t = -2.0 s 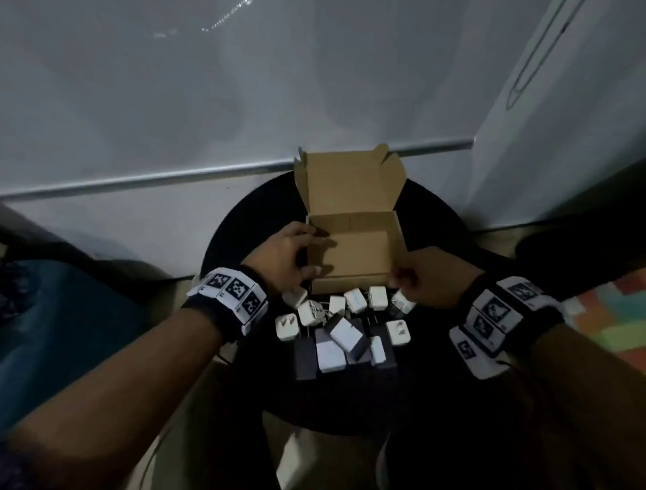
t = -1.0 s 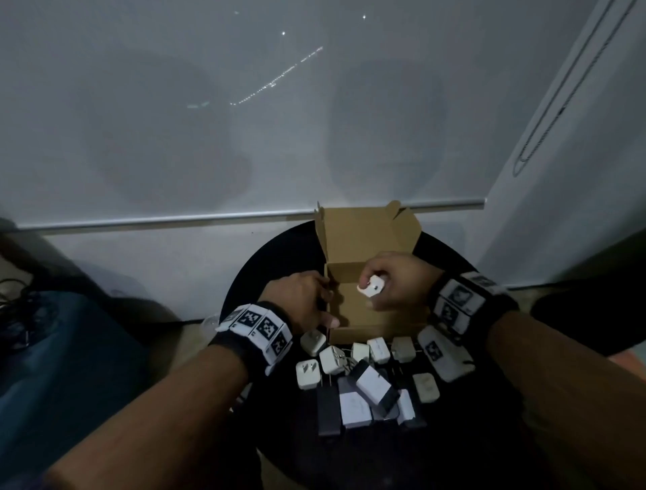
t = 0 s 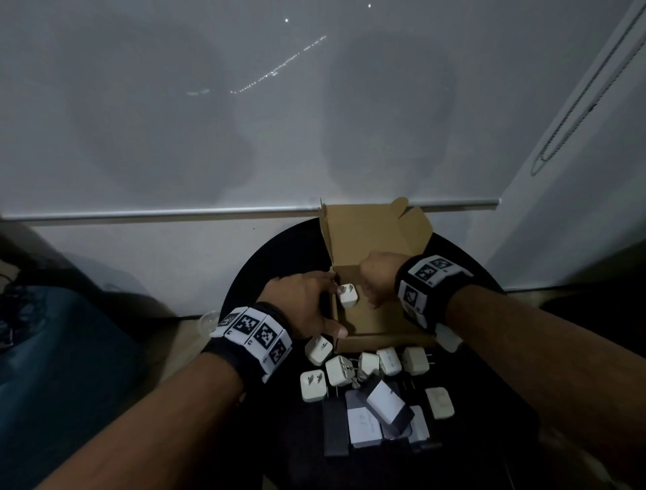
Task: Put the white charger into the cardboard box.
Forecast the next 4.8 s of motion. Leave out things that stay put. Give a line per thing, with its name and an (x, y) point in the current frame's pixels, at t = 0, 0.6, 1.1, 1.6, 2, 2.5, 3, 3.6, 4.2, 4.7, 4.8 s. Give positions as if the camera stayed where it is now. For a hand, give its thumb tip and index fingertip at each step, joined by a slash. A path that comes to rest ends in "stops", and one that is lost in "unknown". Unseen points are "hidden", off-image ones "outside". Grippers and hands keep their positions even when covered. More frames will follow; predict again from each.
white cube charger: (415, 360) (415, 360) (415, 360) (420, 361) (409, 294) (361, 290) stops
right hand: (374, 298)/(382, 297) (345, 298)/(360, 285) (404, 343)/(396, 346) (425, 376)/(421, 357) (411, 316)/(403, 290) (368, 296)/(364, 283) (375, 289)/(362, 283) (374, 280)/(367, 275) (366, 287)/(363, 290) (409, 370)/(388, 349) (410, 367)/(392, 353)

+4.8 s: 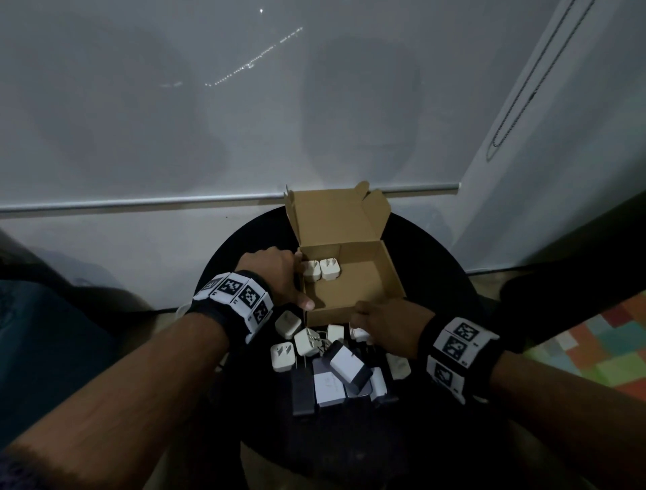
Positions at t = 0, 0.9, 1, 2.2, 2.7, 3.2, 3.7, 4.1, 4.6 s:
white cube charger: (359, 332) (358, 265) (356, 271) (345, 265) stops
white cube charger: (335, 333) (335, 333) (335, 333) (335, 333) (335, 333) (338, 337) (366, 283) (368, 261) (366, 258)
right hand: (371, 334)/(356, 324) (353, 275)/(354, 263) (349, 282)/(354, 270) (352, 272)/(350, 256) (328, 308)/(329, 316) (343, 335)/(331, 333) (367, 303)/(361, 275) (362, 274)/(363, 258) (365, 266)/(360, 247)

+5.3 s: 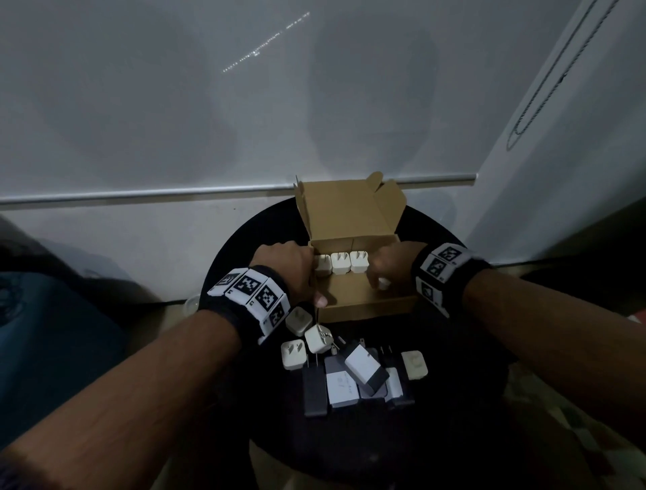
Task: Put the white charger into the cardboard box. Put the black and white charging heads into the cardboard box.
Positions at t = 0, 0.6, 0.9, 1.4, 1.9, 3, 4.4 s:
white cube charger: (384, 281) (376, 267) (375, 262) stops
white cube charger: (414, 365) (414, 365) (414, 365) (414, 365) (414, 365) (428, 333) hidden
right hand: (388, 280)/(377, 282) (384, 269)/(373, 248) (384, 258)/(369, 243) (399, 257)/(400, 257) (384, 265)/(376, 261) (423, 347)/(413, 321) (391, 381)/(388, 346)

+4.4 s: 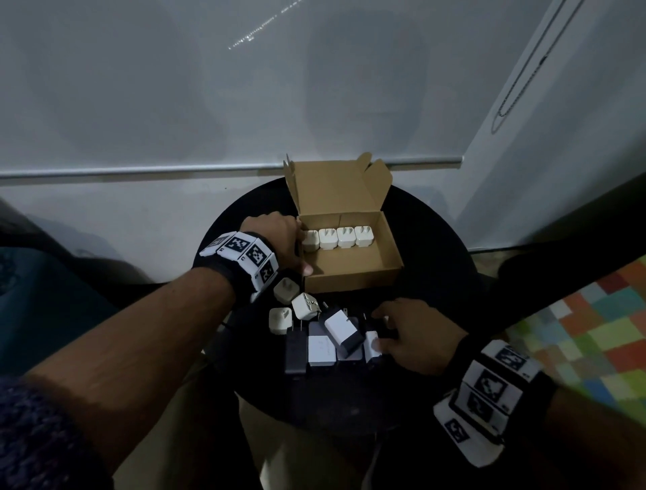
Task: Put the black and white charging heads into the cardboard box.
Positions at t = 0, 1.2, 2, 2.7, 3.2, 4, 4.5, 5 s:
black charger with white label: (376, 345) (321, 259) (313, 255) (313, 261) stops
black charger with white label: (341, 328) (341, 328) (341, 328) (338, 322) (345, 243) (328, 259) stops
right hand: (370, 342)/(369, 312) (322, 264)/(335, 257) (313, 263)/(324, 253) (321, 339)/(328, 297) (337, 244)/(338, 225) (325, 261)/(330, 251) (337, 290)/(344, 287) (331, 375)/(347, 319)

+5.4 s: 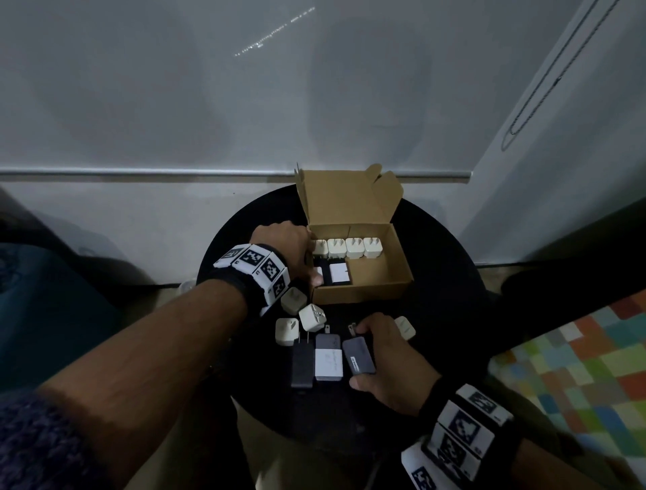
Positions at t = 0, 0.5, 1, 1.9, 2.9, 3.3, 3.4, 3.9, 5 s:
dark gray charger: (358, 356) (366, 247) (351, 265) (358, 271) stops
gray charger with white label: (328, 358) (328, 358) (328, 358) (329, 356) (355, 342) (383, 248) (379, 257) (373, 272) (374, 271)
right hand: (350, 384)/(356, 335) (362, 253)/(366, 229) (351, 267)/(352, 256) (315, 379)/(330, 329) (345, 365)/(346, 320) (382, 242)/(383, 230) (375, 249)/(379, 239) (373, 257)/(375, 254) (302, 379)/(297, 347)

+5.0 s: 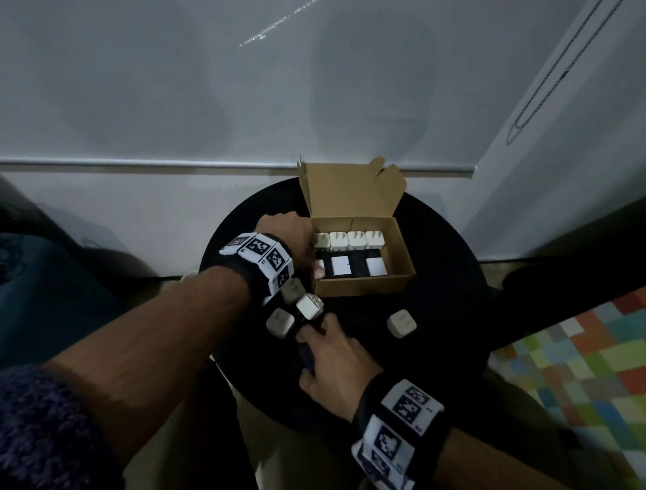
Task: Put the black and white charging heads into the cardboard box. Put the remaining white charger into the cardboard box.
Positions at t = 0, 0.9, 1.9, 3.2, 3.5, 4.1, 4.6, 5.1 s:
white cube charger: (401, 323) (401, 323) (401, 323) (327, 242) stops
white cube charger: (310, 306) (310, 306) (310, 306) (310, 306) (310, 306) (309, 311) (362, 233) (342, 241)
plain black charger: (307, 357) (388, 249) (393, 264) (393, 264) (393, 264) (393, 264) (393, 264) hidden
left hand: (326, 274)/(307, 249) (327, 272)/(308, 247) (327, 273)/(307, 247) (325, 271)/(308, 248) (325, 272)/(310, 246) (323, 275)/(313, 236) (322, 275)/(309, 239) (321, 274)/(304, 240)
right hand: (303, 370)/(298, 338) (380, 258)/(388, 241) (403, 312)/(393, 302) (317, 231)/(337, 239) (317, 233)/(326, 237) (322, 326)/(293, 306) (358, 240)/(357, 225) (341, 241)/(340, 232)

